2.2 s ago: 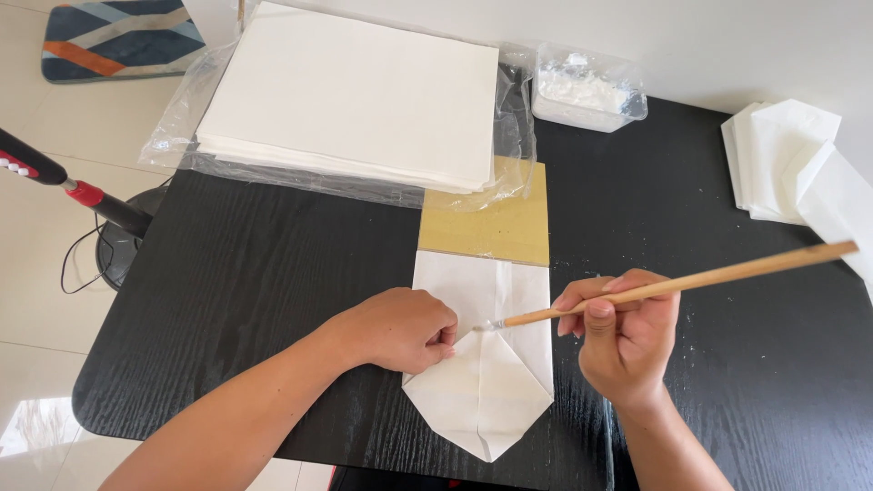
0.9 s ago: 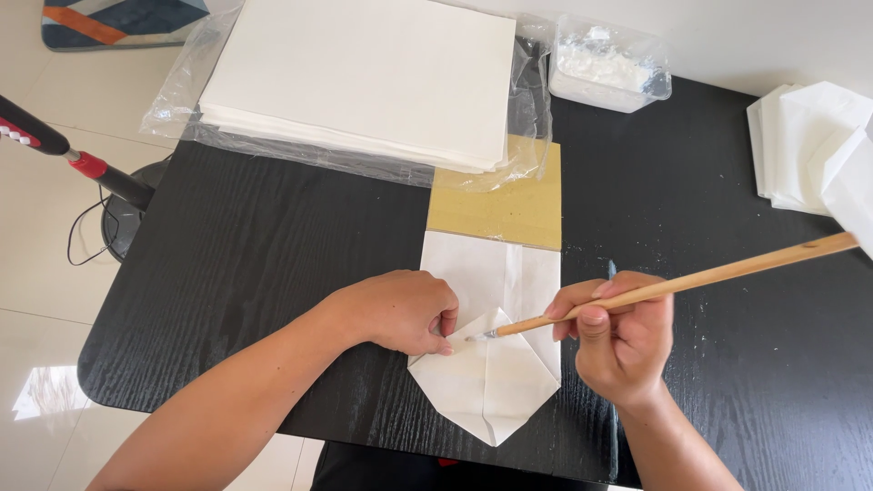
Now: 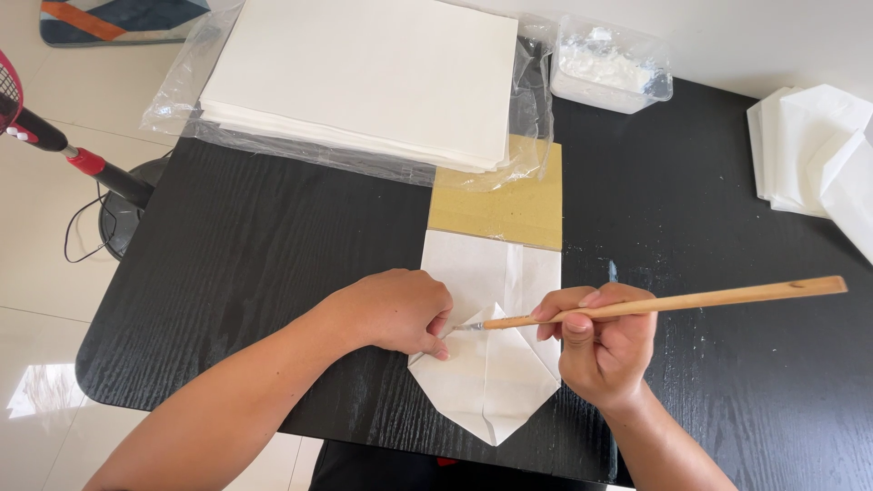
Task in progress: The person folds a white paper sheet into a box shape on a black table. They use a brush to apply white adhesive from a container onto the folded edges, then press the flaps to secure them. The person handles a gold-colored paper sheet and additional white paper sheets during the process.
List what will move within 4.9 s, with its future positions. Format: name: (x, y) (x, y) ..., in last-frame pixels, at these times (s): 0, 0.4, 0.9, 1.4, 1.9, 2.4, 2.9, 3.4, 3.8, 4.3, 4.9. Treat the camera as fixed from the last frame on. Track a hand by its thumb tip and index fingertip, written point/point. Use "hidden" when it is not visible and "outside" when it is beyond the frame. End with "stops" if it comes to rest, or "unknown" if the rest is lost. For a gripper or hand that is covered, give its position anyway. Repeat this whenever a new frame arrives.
wooden glue brush: (649, 306) (638, 297) (630, 293) (658, 298) (691, 294) (658, 281) (669, 282) (677, 295) (664, 288) (650, 292) (677, 292)
left hand: (442, 358)/(420, 341) (441, 359)/(421, 340) (446, 355)/(427, 336) (444, 354)/(436, 322) (455, 351)/(454, 313) (458, 357)/(457, 329) stops
right hand: (579, 316)/(592, 306) (580, 311)/(590, 304) (571, 306)/(585, 298) (587, 304)/(605, 300) (614, 296)/(627, 299) (596, 288)/(602, 292) (603, 288)/(606, 293) (612, 295)/(607, 302) (608, 290)/(605, 303) (591, 291)/(589, 300) (609, 292)/(607, 300)

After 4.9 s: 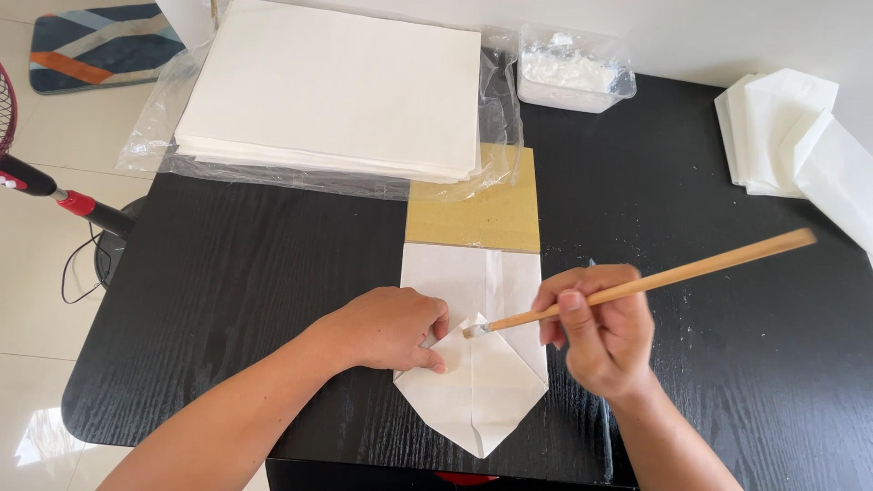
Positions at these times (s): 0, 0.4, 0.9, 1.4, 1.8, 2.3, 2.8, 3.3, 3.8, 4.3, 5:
wooden glue brush: (638, 285) (662, 288) (664, 291) (641, 285) (607, 289) (653, 292) (679, 272) (658, 272) (672, 289) (650, 279) (669, 284)
left hand: (440, 369)/(432, 342) (439, 368)/(431, 344) (439, 366)/(431, 342) (440, 368)/(432, 342) (439, 367)/(427, 341) (438, 366)/(426, 341) (440, 368)/(433, 324) (440, 369)/(444, 325) (440, 375)/(448, 337) (440, 376)/(447, 336) (441, 375)/(441, 341)
right hand: (574, 290)/(573, 298) (593, 294)/(588, 301) (586, 290)/(582, 300) (588, 295)/(579, 296) (558, 299)/(553, 301) (587, 290)/(580, 295) (622, 277)/(605, 279) (607, 290)/(579, 292) (606, 295)/(595, 301) (595, 293)/(583, 295) (619, 285)/(613, 283)

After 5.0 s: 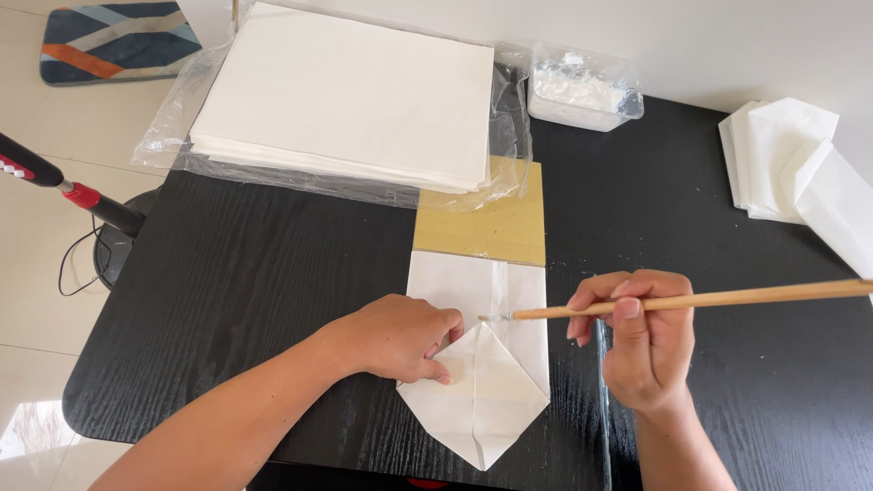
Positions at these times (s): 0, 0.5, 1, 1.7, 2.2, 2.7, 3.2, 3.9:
right hand: (629, 300)/(623, 298) (633, 304)/(630, 305) (620, 303)/(613, 303) (611, 301)/(607, 301) (622, 295)/(615, 296) (623, 309)/(614, 307) (613, 311)/(602, 306) (616, 312)/(604, 312)

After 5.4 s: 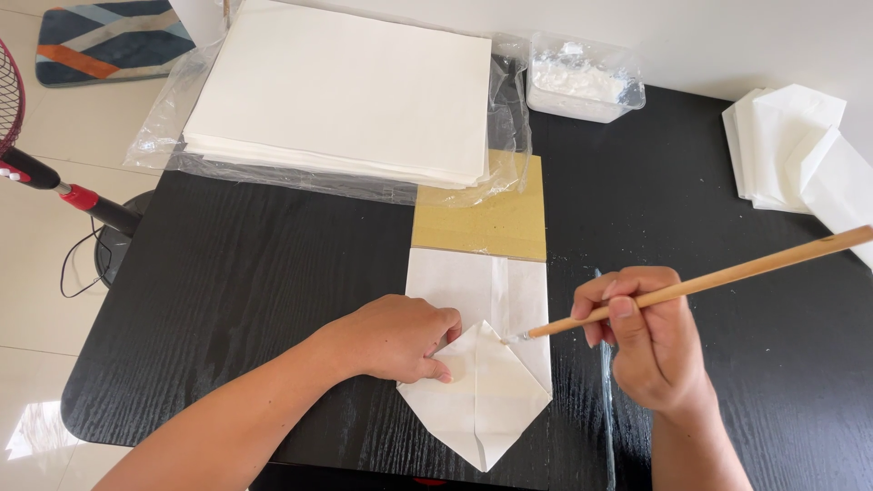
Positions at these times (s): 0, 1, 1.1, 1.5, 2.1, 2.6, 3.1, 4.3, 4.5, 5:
wooden glue brush: (686, 286) (651, 316) (667, 318) (635, 332) (820, 183) (706, 75) (660, 107) (631, 108) (635, 108) (667, 136)
right hand: (620, 301)/(609, 300) (583, 320)/(576, 320) (600, 321)/(592, 321) (568, 335)/(565, 332) (850, 175)/(833, 180) (661, 74)/(661, 88) (620, 101)/(625, 104) (587, 112)/(607, 98) (581, 123)/(616, 101) (615, 174)/(658, 150)

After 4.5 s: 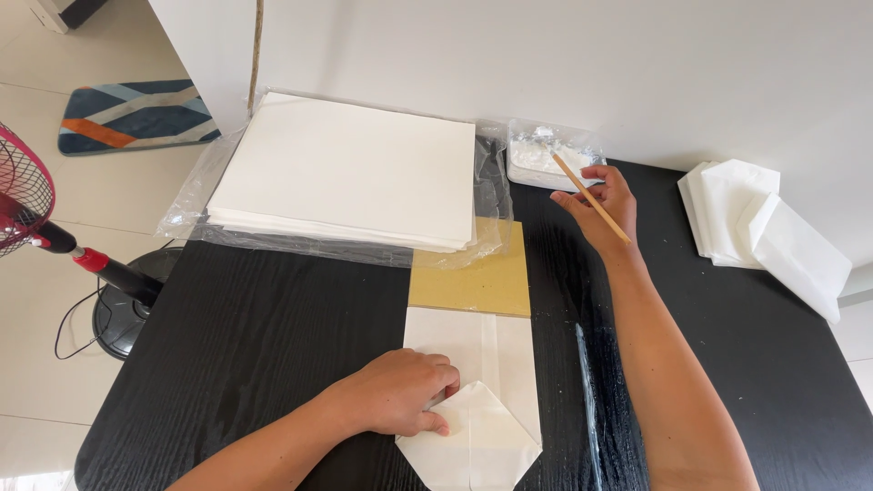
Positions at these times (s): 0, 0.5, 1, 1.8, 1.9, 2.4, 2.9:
wooden glue brush: (588, 194) (614, 215) stops
folded white paper bag: (471, 396) (469, 401) (467, 404) (470, 406) (470, 406) (470, 412) (471, 416)
left hand: (445, 434)/(442, 404) (443, 435)/(438, 405) (443, 434)/(439, 405) outside/(467, 438) outside/(469, 439) outside/(468, 477) (466, 474)/(472, 426)
right hand: (554, 195)/(582, 177) (585, 238)/(620, 217) (496, 436)/(487, 392) (527, 464)/(469, 443) (522, 464)/(470, 444) outside/(479, 462) outside/(478, 461)

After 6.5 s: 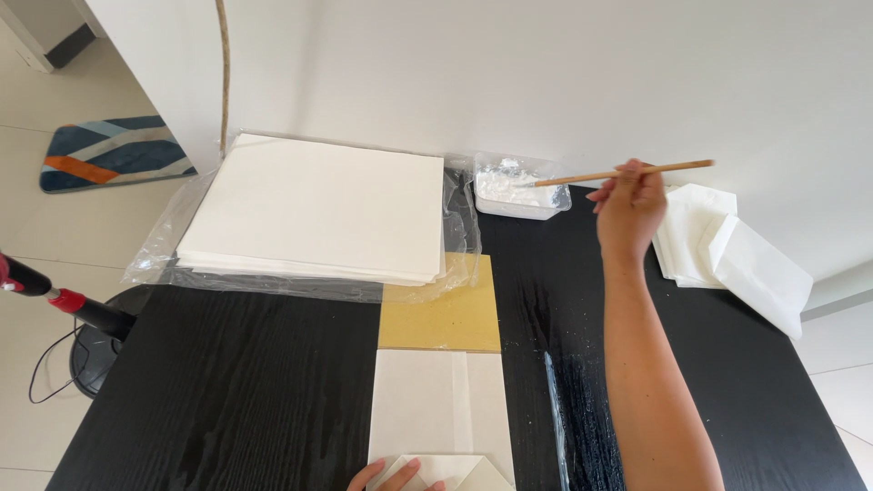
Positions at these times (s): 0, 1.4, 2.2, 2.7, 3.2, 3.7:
wooden glue brush: (617, 173) outside outside outside outside outside
folded white paper bag: (441, 426) (440, 454) stops
left hand: outside/(446, 481) outside/(431, 464) outside/(431, 467) outside/(430, 464) outside/(430, 467) outside/(423, 465)
right hand: (636, 162)/(617, 173) outside outside outside outside outside

